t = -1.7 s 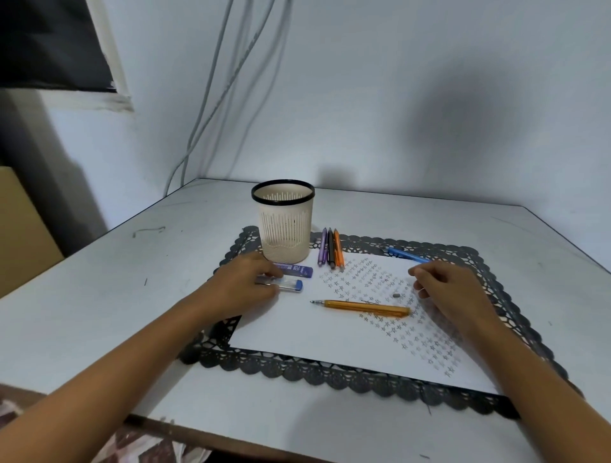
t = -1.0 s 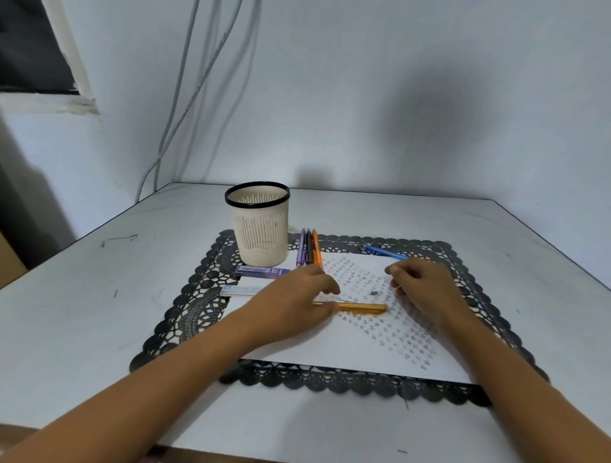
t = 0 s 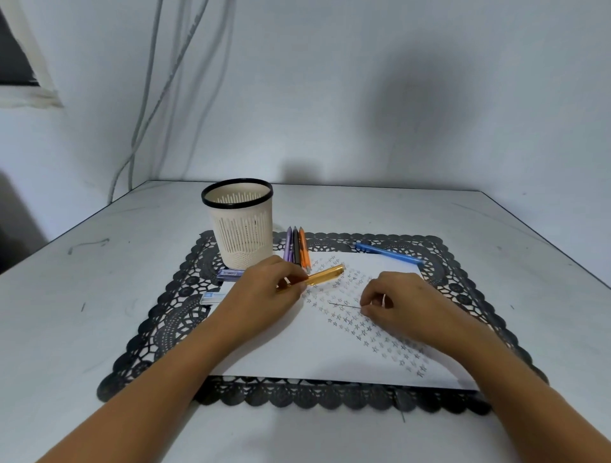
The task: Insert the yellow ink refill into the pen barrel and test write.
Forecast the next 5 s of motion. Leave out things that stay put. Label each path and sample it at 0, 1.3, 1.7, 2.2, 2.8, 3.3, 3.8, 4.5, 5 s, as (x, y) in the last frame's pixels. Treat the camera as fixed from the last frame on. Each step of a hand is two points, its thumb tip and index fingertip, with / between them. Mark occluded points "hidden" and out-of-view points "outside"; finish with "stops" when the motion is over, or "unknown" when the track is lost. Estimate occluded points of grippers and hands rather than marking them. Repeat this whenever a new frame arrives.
yellow mechanical pencil: (311, 280) (320, 275) (323, 280) stops
thin pencil lead: (351, 305) (381, 239) (389, 237) (387, 237) (383, 241) (383, 241) (386, 240) hidden hidden
left hand: (307, 279)/(311, 270) (316, 277)/(323, 272) (320, 281)/(327, 277) stops
right hand: (358, 302)/(354, 300) (379, 255)/(373, 254) (377, 247)/(372, 245) (374, 248)/(370, 243) (372, 254)/(363, 249) (373, 254)/(364, 249) (373, 254)/(363, 250) (366, 262)/(355, 256) (351, 269)/(343, 256)

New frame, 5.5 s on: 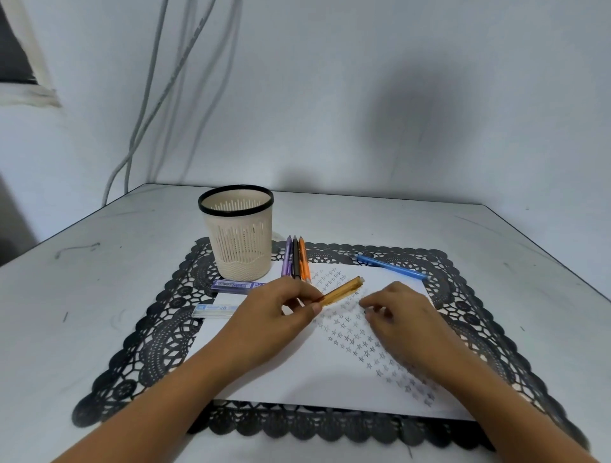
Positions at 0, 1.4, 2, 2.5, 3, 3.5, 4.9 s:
yellow mechanical pencil: (327, 299) (327, 301) (331, 302) (402, 290) (412, 293) (411, 294) (386, 268)
small gray pencil cap: hidden (362, 283) hidden hidden (458, 257) (458, 257) (430, 231)
left hand: (323, 302)/(332, 296) (320, 305)/(328, 299) (326, 306)/(334, 302) (339, 312)/(345, 294) (344, 337)/(352, 306) (342, 340)/(349, 309) (337, 311)/(340, 308)
right hand: (362, 302)/(352, 293) (360, 285)/(353, 270) (355, 289)/(341, 283) (434, 244)/(419, 253) (456, 248)/(441, 278) (457, 249)/(441, 278) (361, 281)/(353, 280)

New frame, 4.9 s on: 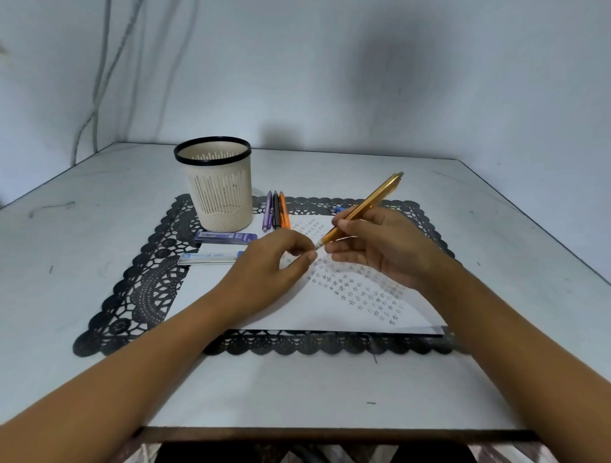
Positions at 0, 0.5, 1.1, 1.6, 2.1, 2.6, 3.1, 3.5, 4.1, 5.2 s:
yellow mechanical pencil: (359, 211) (455, 253) (454, 258) (454, 259) (452, 257) (458, 256) (458, 257) (460, 255) (461, 247) (353, 231)
small gray pencil cap: (400, 175) (502, 209) (502, 217) (501, 217) (498, 215) (507, 215) (507, 217) (512, 218) (511, 222) hidden
left hand: (314, 252)/(318, 249) (323, 283)/(324, 254) (323, 282)/(327, 254) (323, 282)/(326, 255) (328, 283)/(327, 256) (324, 282)/(327, 255) (324, 283)/(327, 254) (323, 283)/(327, 254) (324, 281)/(326, 254) (332, 276)/(318, 279)
right hand: (337, 224)/(330, 224) (418, 280)/(420, 269) (411, 288)/(420, 275) (416, 286)/(420, 278) (416, 285)/(419, 277) (422, 282)/(424, 274) (421, 283)/(425, 276) (423, 279)/(427, 272) (441, 243)/(440, 251) (390, 182)/(365, 224)

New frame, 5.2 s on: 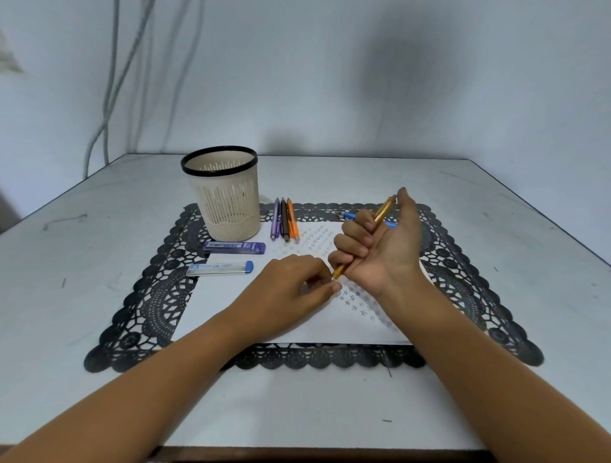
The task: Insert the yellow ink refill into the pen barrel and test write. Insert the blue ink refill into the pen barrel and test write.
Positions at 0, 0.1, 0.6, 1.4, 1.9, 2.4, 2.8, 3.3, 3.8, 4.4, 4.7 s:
yellow mechanical pencil: (363, 240) (365, 242) (375, 249) (357, 235) (364, 187) (303, 207) (290, 216) (301, 216) stops
blue mechanical pencil: (371, 219) (371, 219) (371, 219) (371, 219) (371, 219) (371, 219) (371, 219) (367, 218) (370, 220) (333, 276) (331, 280)
left hand: (342, 286)/(328, 288) (344, 288)/(331, 290) (338, 292)/(346, 281) (336, 278)/(341, 278) (323, 268)/(328, 245) (337, 299)/(340, 261) (336, 300)/(339, 263) (337, 301)/(341, 264) (336, 295)/(342, 262) (319, 274)/(325, 264) (320, 269)/(324, 258)
right hand: (399, 188)/(375, 231) (398, 189)/(379, 234) (411, 198)/(396, 236) (375, 201)/(365, 210) (396, 170)/(401, 163) (316, 219)/(315, 213) (313, 228)/(298, 218) (373, 215)/(370, 204) (386, 217)/(380, 219) (353, 282)/(346, 274) (355, 285)/(347, 269)

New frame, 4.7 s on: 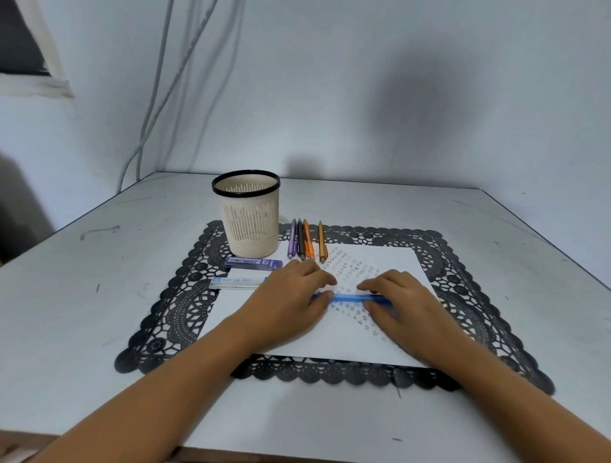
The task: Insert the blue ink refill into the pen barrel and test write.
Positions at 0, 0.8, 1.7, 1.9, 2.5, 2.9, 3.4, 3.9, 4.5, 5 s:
clear lead case with blue cap: (240, 283) (242, 284) (332, 256) (332, 258) (331, 261) (327, 266) (329, 264) (325, 261) (325, 263) (319, 261)
thin pencil lead: hidden hidden hidden hidden hidden hidden hidden (353, 272) (361, 270) (375, 257)
left hand: (334, 288)/(338, 277) (245, 281)/(249, 279) (335, 260)/(341, 244) (335, 265)/(341, 247) (317, 265)/(330, 251) (303, 270)/(328, 251) (310, 272)/(328, 255) (312, 271)/(323, 254) (322, 274)/(329, 258) (314, 266)/(322, 250)
right hand: (367, 305)/(360, 290) (371, 292)/(365, 273) (361, 251)/(348, 251) (359, 250)/(349, 256) (350, 275)/(342, 279) (341, 285)/(335, 291) (345, 280)/(343, 286) (360, 272)/(353, 277) (374, 269)/(367, 279) (403, 254)/(396, 260)

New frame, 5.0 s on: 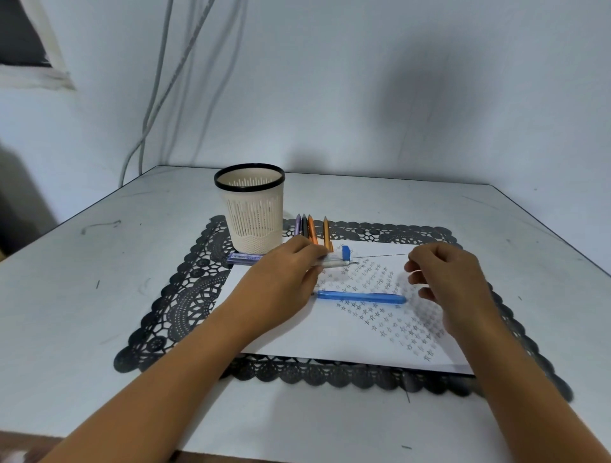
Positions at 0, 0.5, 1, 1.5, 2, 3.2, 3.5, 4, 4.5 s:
clear lead case with blue cap: (325, 258) (324, 258) (327, 261) (341, 266) (365, 284) (262, 267) (241, 283) stops
thin pencil lead: (384, 255) (376, 284) (373, 290) stops
left hand: (320, 264)/(328, 247) (321, 263)/(329, 244) (326, 267)/(334, 247) (351, 272)/(344, 259) (364, 284)/(376, 285) (261, 272)/(272, 254) (239, 284)/(252, 273) (318, 288)/(328, 269) (355, 298)/(358, 291)
right hand: (413, 251)/(405, 258) (398, 274)/(400, 289) (400, 263)/(401, 275) (357, 260)/(350, 247) (370, 246)/(346, 249) (394, 244)/(380, 242) (389, 248)/(377, 247) (377, 271)/(370, 268) (376, 293)/(373, 290)

